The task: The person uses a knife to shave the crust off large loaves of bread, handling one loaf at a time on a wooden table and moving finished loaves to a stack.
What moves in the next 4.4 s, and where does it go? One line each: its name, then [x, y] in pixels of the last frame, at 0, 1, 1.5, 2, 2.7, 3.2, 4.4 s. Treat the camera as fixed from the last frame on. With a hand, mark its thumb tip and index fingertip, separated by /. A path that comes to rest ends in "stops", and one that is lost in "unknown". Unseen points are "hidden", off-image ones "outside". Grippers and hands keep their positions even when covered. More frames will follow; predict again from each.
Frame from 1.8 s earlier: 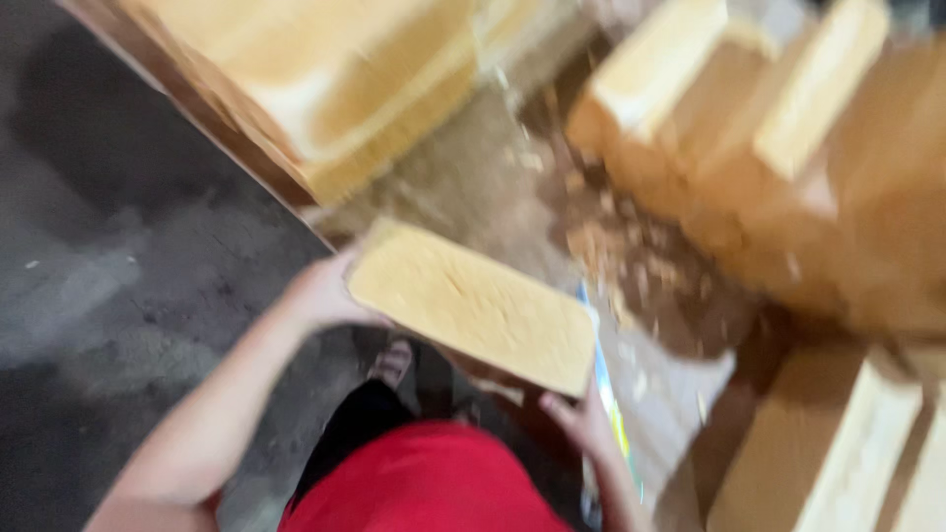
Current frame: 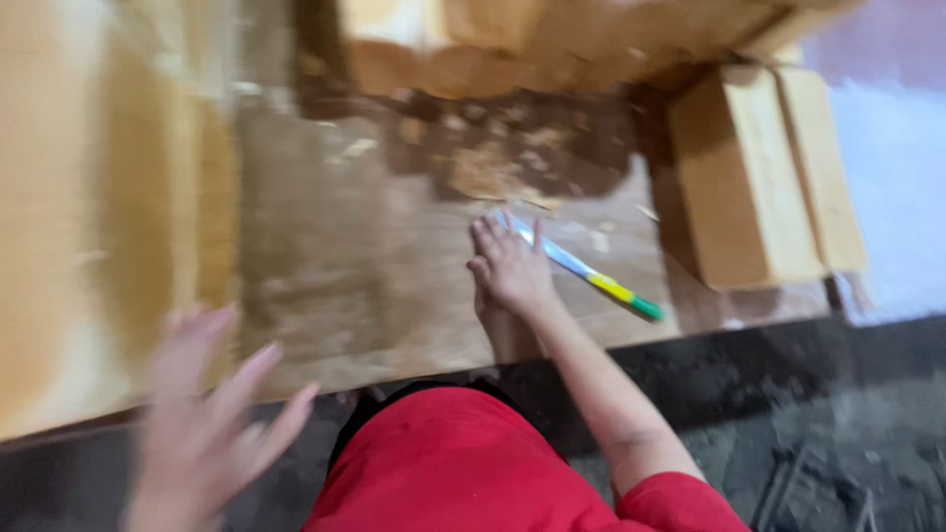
knife with green and yellow handle: [579, 269] [579, 269] [579, 269] [531, 260] [558, 287] [655, 260] [576, 239]
bread loaf with a creased side: [739, 177] hidden hidden hidden [637, 366] [613, 363] [569, 379]
right hand: [466, 271]/[471, 229] [695, 240]/[721, 224] [562, 318]/[556, 300] [654, 356]/[655, 312] [746, 437]/[745, 401] [760, 361]/[771, 327] [709, 354]/[717, 321]

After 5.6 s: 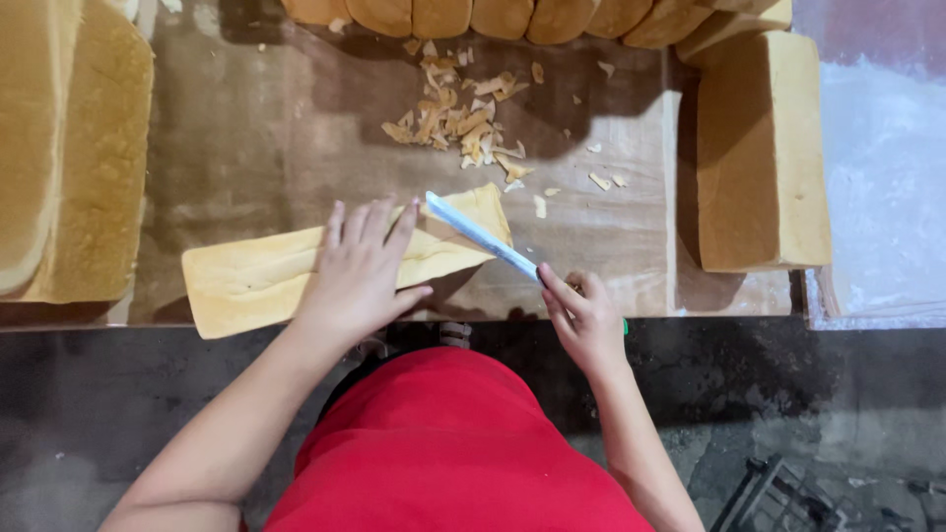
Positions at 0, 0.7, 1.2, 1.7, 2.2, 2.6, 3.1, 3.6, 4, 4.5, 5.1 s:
knife with green and yellow handle: [514, 259] [485, 235] [498, 219] [484, 140] [540, 168] [375, 316] [383, 327] [533, 191] [537, 163] [368, 327] [633, 155]
bread loaf with a creased side: [347, 263] [335, 262] [338, 267] [328, 277] [321, 271] [319, 278] [317, 278] [334, 243] [261, 346] [345, 297] [324, 316]
left hand: [427, 294]/[411, 201] [416, 292]/[401, 208] [415, 292]/[400, 204] [366, 346]/[345, 262] [274, 369]/[226, 308] [257, 364]/[200, 308] [226, 342]/[203, 324] [235, 343]/[111, 212] [274, 430]/[124, 224] [343, 385]/[247, 203] [324, 400]/[238, 210]
right hand: [550, 302]/[547, 277] [532, 279]/[527, 255] [536, 259]/[530, 231] [489, 194]/[495, 176] [547, 204]/[544, 182] [421, 341]/[397, 306] [442, 343]/[425, 311] [507, 222]/[507, 212] [547, 239]/[532, 230] [490, 368]/[440, 326] [713, 224]/[688, 156]

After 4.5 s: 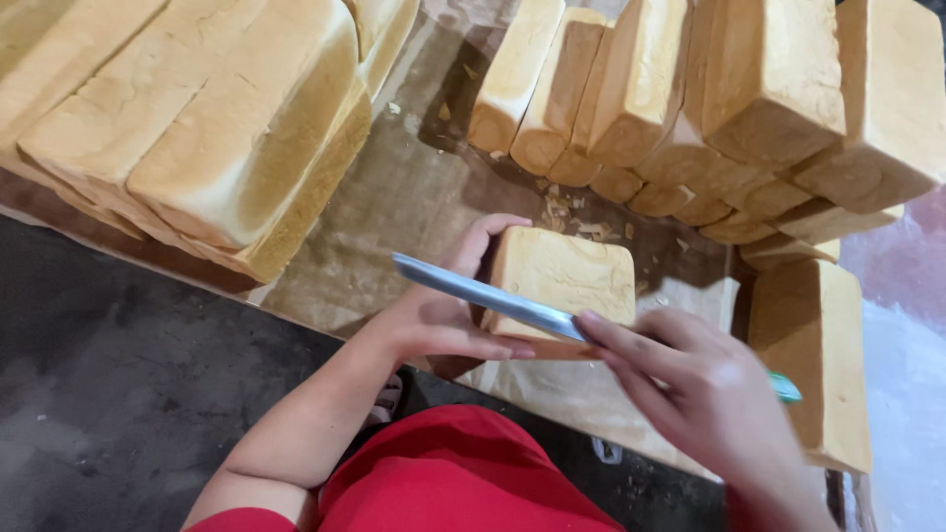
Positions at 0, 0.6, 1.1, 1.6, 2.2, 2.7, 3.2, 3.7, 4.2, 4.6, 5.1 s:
knife with green and yellow handle: [554, 322] [745, 272] [551, 260] [583, 303] [711, 307] [654, 344] [724, 282] [696, 277] [576, 332] [601, 266] [598, 283]
bread loaf with a creased side: [556, 293] [532, 304] [526, 328] [531, 324] [536, 325] [534, 304] [532, 299] [472, 313] [437, 307] [440, 306] [434, 297]
left hand: [527, 355]/[523, 223] [503, 366]/[509, 227] [508, 361]/[519, 233] [510, 372]/[521, 242] [500, 389]/[520, 253] [492, 364]/[499, 241] [484, 365]/[494, 232] [513, 292]/[545, 232] [399, 392]/[427, 324] [353, 320]/[319, 260] [357, 313]/[329, 259]
right hand: [633, 374]/[611, 330] [801, 328]/[786, 279] [638, 302]/[618, 284] [630, 338]/[614, 295] [730, 360]/[713, 311] [682, 381]/[675, 344] [706, 334]/[715, 304] [666, 301]/[678, 295] [587, 364]/[582, 356] [580, 301]/[574, 287] [601, 309]/[599, 291]

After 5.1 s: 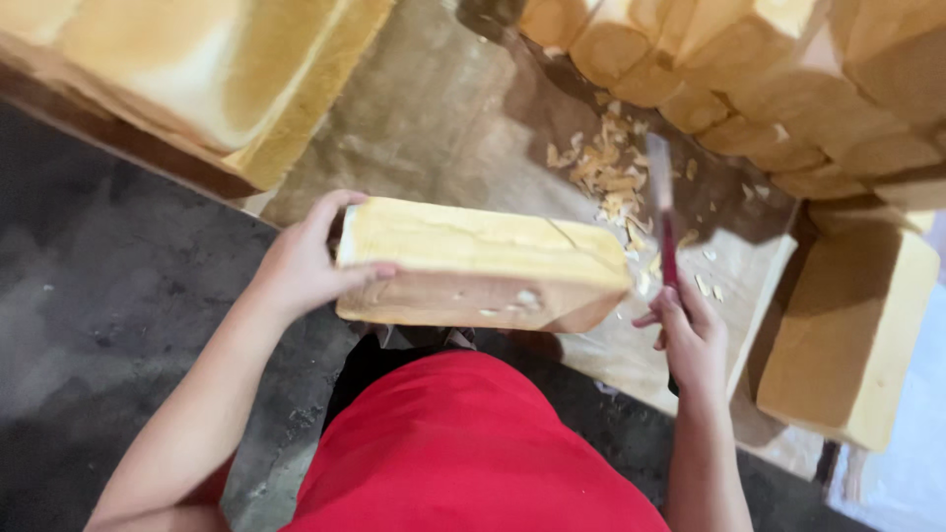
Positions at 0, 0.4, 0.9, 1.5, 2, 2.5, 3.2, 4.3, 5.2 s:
knife with green and yellow handle: [668, 259] [665, 329] [651, 387] [642, 302] [625, 362] [611, 365] [655, 306] [645, 293] [640, 293]
bread loaf with a creased side: [482, 263] [501, 248] [503, 255] [506, 238] [508, 228] [513, 230] [504, 269] [490, 249] [466, 220]
left hand: [393, 276]/[360, 200] [449, 321]/[465, 231] [557, 362]/[585, 289] [466, 258]/[459, 195] [544, 338]/[557, 269] [552, 306]/[546, 279] [421, 294]/[376, 193] [354, 216]/[357, 212] [374, 299]/[295, 208]
right hand: [666, 290]/[665, 266] [672, 367]/[678, 341] [682, 433]/[685, 395] [658, 329]/[669, 300] [641, 391]/[646, 358] [638, 405]/[646, 372] [641, 285]/[639, 289] [624, 249]/[631, 237] [648, 318]/[659, 298]

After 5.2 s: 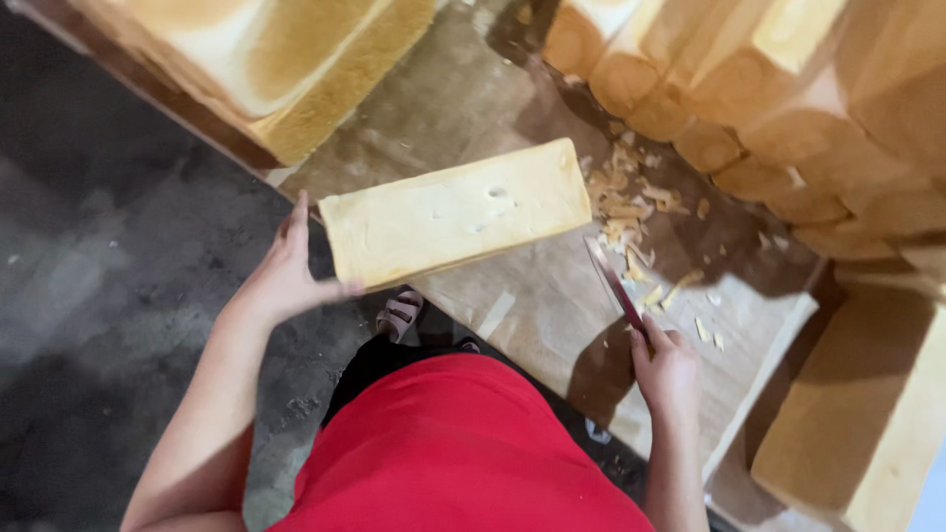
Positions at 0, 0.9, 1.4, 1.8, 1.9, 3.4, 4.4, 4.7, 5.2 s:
knife with green and yellow handle: [628, 307] hidden hidden [571, 76] [571, 76] [933, 147] [897, 175] [916, 172] outside
bread loaf with a creased side: [455, 216] outside outside outside outside hidden hidden hidden hidden
bread loaf with pale white edges: [588, 35] [588, 35] [588, 35] [588, 35] [588, 35] [588, 35] outside outside [714, 168]
pile of crust shavings: [627, 195] [627, 195] [627, 195] [627, 195] [627, 195] [735, 145] [825, 155] [694, 246] [694, 246]
left hand: [361, 283]/[297, 192] [143, 125]/[299, 132] outside [251, 79]/outside [321, 114]/[337, 48] [568, 83]/[569, 48] outside outside [605, 261]/[662, 97]
right hand: [632, 329]/[645, 311] outside outside [443, 16]/outside [463, 64]/[484, 32] [692, 284]/[701, 265] [679, 298]/[683, 291] [695, 294]/[695, 284] [769, 312]/[779, 267]

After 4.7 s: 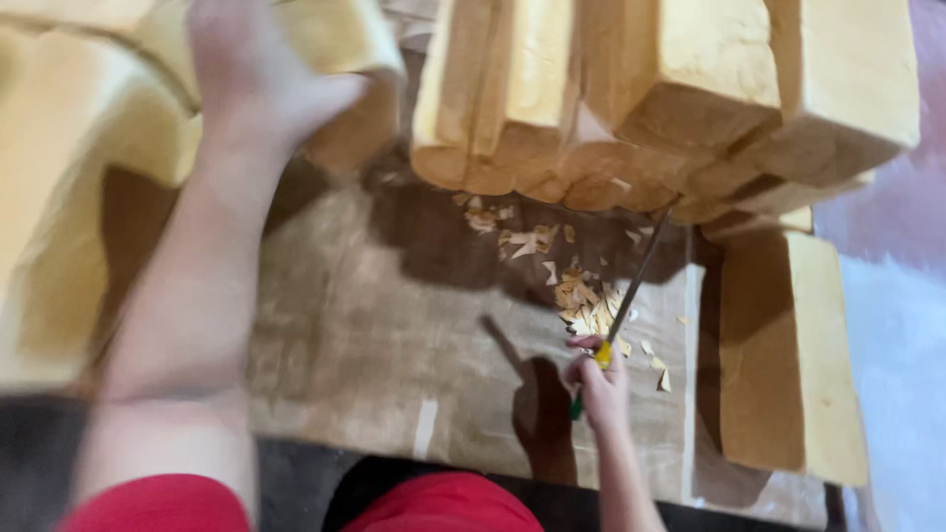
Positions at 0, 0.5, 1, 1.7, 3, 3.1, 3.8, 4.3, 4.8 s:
knife with green and yellow handle: [624, 310] outside hidden hidden outside outside hidden outside outside
bread loaf with pale white edges: [333, 74] [330, 517] outside outside [333, 421] outside [354, 524] [395, 523] [305, 418]
left hand: [357, 86]/outside [364, 531]/[327, 393] outside/[337, 473] outside/[372, 486] outside/[187, 411] outside/[208, 447] outside/[327, 417] outside/[355, 404] [425, 477]/[428, 391]
right hand: [580, 357]/[577, 347] [614, 401]/[607, 352] outside/[592, 525] outside [519, 424]/[519, 388] [517, 427]/[519, 388] outside/[534, 501] [567, 451]/[571, 415] [569, 449]/[570, 426]

